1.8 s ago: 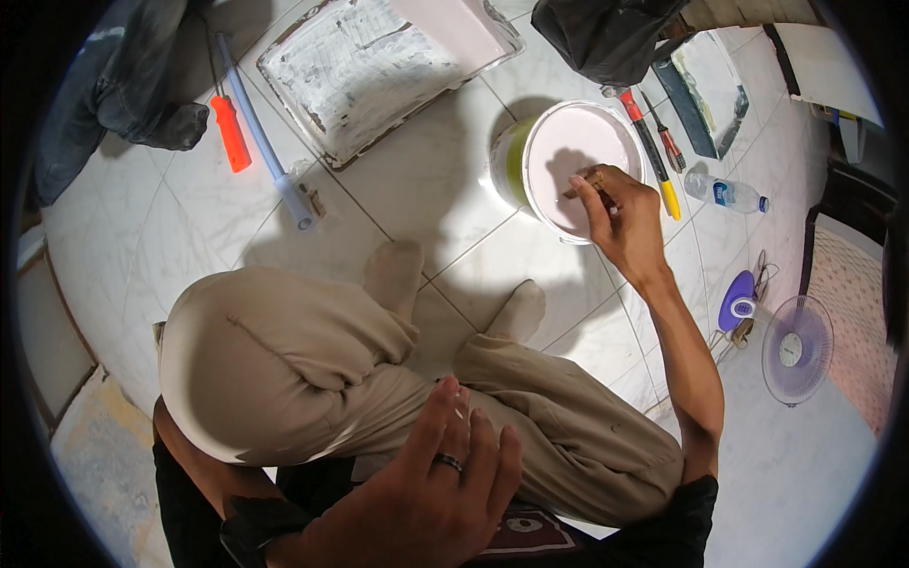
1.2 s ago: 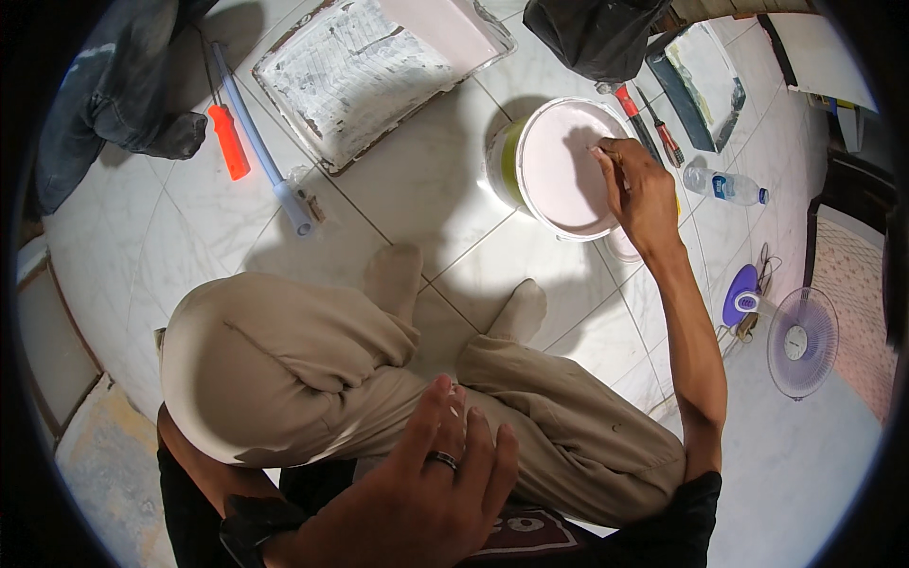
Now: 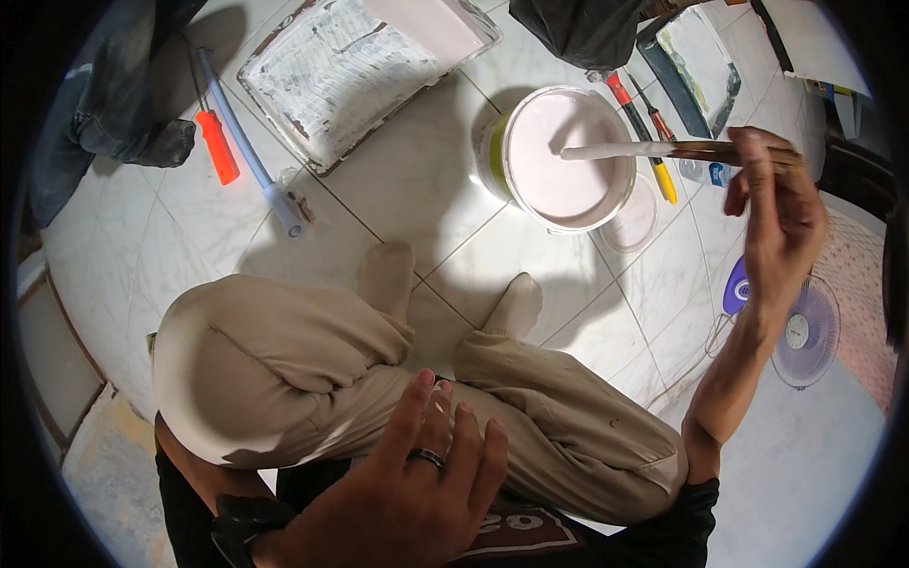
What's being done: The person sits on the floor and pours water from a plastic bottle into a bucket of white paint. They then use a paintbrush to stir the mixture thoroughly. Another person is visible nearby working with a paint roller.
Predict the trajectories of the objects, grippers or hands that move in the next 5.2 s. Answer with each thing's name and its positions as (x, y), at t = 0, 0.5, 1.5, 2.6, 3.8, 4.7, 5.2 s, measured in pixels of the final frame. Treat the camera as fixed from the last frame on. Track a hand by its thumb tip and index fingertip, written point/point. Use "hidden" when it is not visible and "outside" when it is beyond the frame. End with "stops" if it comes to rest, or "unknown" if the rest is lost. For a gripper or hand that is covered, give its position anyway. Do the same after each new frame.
wooden stirring stick: (673, 149) (565, 135) (572, 119) (618, 128) (584, 161) (596, 137) (579, 123)
left hand: (470, 483)/(473, 431) (468, 482)/(472, 430) (467, 480)/(479, 432) (448, 469)/(458, 430) (455, 478)/(466, 433) stops
right hand: (734, 147)/(722, 135) (564, 145)/(560, 130) (584, 117)/(579, 118) (613, 128)/(613, 124) (575, 163)/(586, 169) (586, 142)/(591, 136) (593, 116)/(586, 119)

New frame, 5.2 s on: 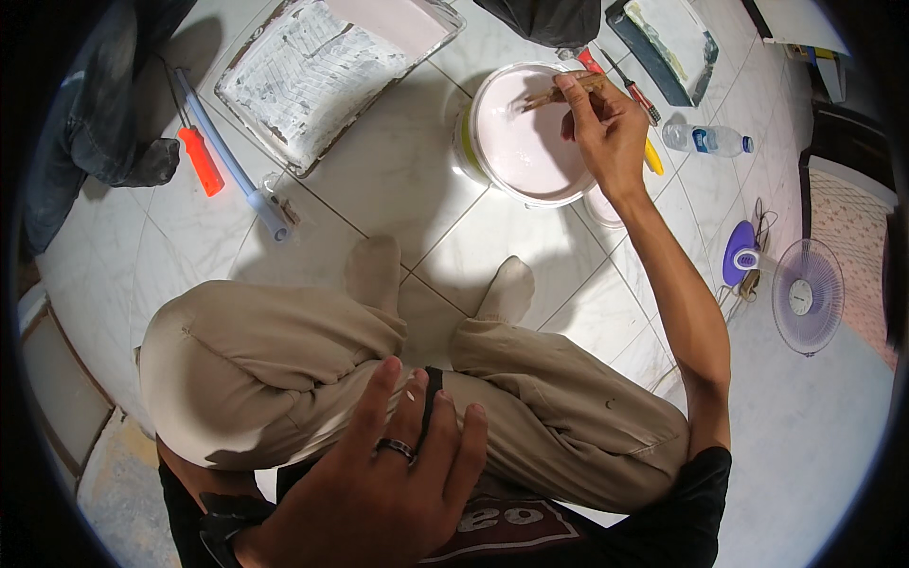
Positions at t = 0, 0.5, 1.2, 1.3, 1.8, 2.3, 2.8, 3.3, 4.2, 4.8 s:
wooden stirring stick: (548, 97) (562, 108) (566, 79) (577, 94) (528, 109) (569, 121) (547, 110) (566, 115) (577, 114) (557, 95)
right hand: (560, 87)/(555, 92) (553, 115)/(565, 115) (579, 76)/(577, 74) (575, 95)/(580, 94) (530, 92)/(527, 105) (564, 124)/(565, 113) (556, 98)/(546, 103) (555, 120)/(566, 116) (567, 119)/(573, 111) (568, 91)/(560, 88)

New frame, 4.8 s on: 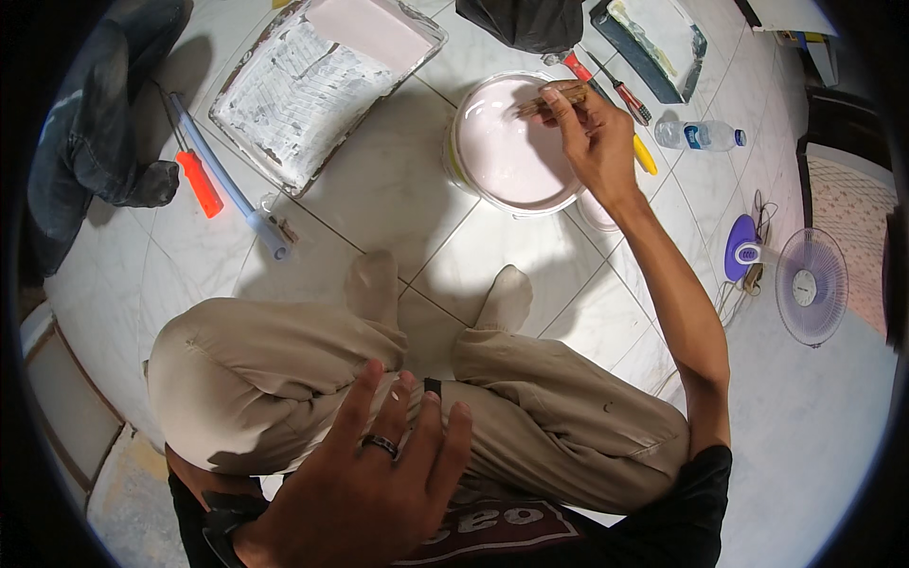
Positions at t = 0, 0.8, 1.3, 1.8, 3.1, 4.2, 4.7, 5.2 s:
wooden stirring stick: (540, 104) (530, 107) (555, 155) (535, 102) (561, 126) (567, 155) (500, 112) (569, 147)
right hand: (550, 98)/(542, 96) (537, 99)/(530, 103) (546, 155)/(553, 157) (536, 102)/(536, 100) (551, 131)/(557, 129) (553, 160)/(559, 149) (502, 110)/(501, 111) (555, 151)/(561, 145)

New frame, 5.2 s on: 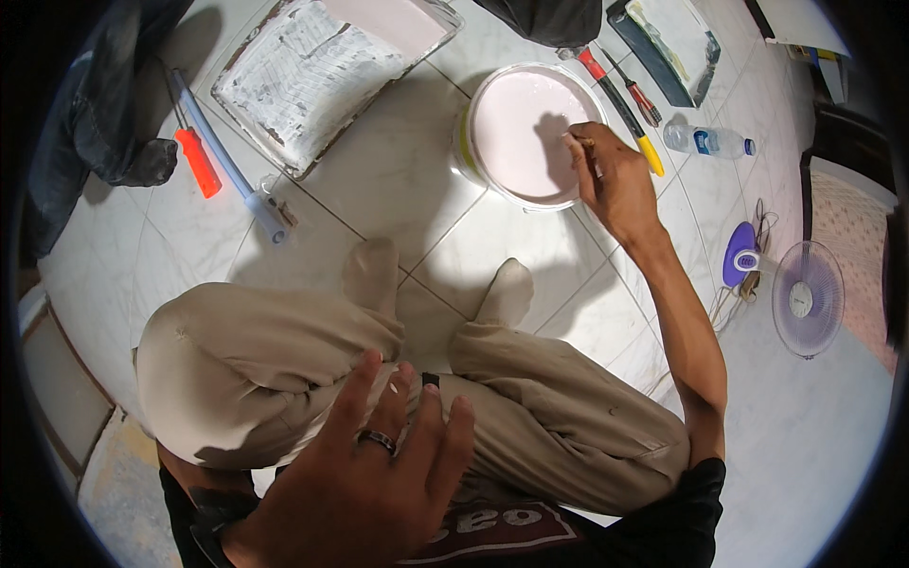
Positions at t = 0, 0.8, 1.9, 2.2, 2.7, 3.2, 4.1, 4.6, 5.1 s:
wooden stirring stick: (581, 141) (577, 93) (559, 121) (526, 118) (583, 128) (548, 134) (539, 128) (566, 168) (537, 110)
left hand: (437, 466)/(449, 411) outside/(176, 533) outside outside (505, 365)/(496, 353) (513, 316)/(507, 305) stops
right hand: (567, 144)/(573, 138) (571, 84)/(573, 90) (557, 124)/(564, 123) (540, 108)/(537, 112) (589, 128)/(588, 128) (559, 136)/(558, 135) (570, 145)/(570, 137) (584, 183)/(589, 185) (566, 124)/(570, 126)

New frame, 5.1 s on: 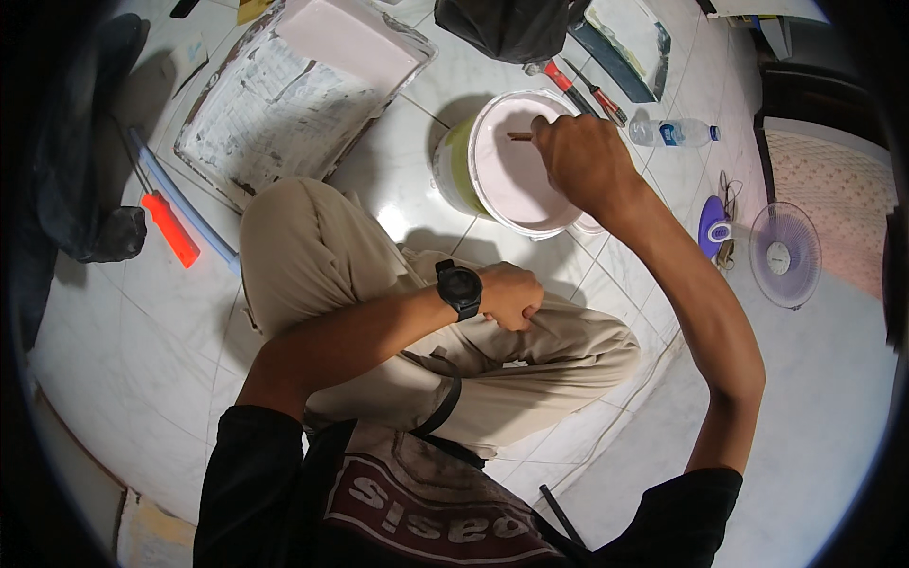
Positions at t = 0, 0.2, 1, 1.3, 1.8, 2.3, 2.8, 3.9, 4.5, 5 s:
wooden stirring stick: (524, 136) (552, 136) (518, 131) (556, 142) (524, 179) (555, 144) (519, 189) (517, 192) (567, 159) (509, 166)
left hand: (521, 329)/(515, 320) (526, 324)/(519, 315) (533, 296)/(517, 282) (531, 295)/(515, 282) (529, 293)/(515, 281) stops
right hand: (554, 148)/(557, 149) (572, 147)/(576, 153) (540, 135)/(544, 137) (577, 155)/(578, 160) (547, 184)/(553, 189) (575, 154)/(579, 160) (544, 189)/(548, 196) (548, 195)/(546, 197) (587, 172)/(589, 177) (541, 169)/(542, 167)

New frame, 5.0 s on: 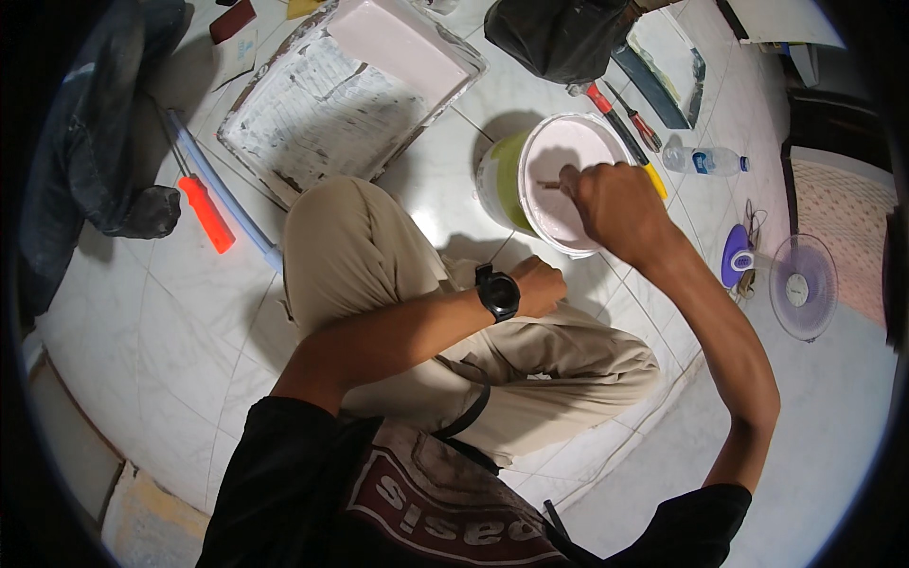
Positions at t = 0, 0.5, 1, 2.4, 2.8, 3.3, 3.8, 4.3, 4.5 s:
wooden stirring stick: (552, 185) (608, 193) (559, 174) (604, 184) (584, 227) (583, 156) (580, 218) (589, 160) (600, 181)
right hand: (582, 190)/(583, 188) (624, 205)/(626, 208) (586, 181)/(586, 176) (627, 198)/(625, 198) (604, 231)/(603, 235) (608, 172)/(605, 161) (601, 212)/(599, 216) (609, 173)/(614, 171) (618, 197)/(622, 197)

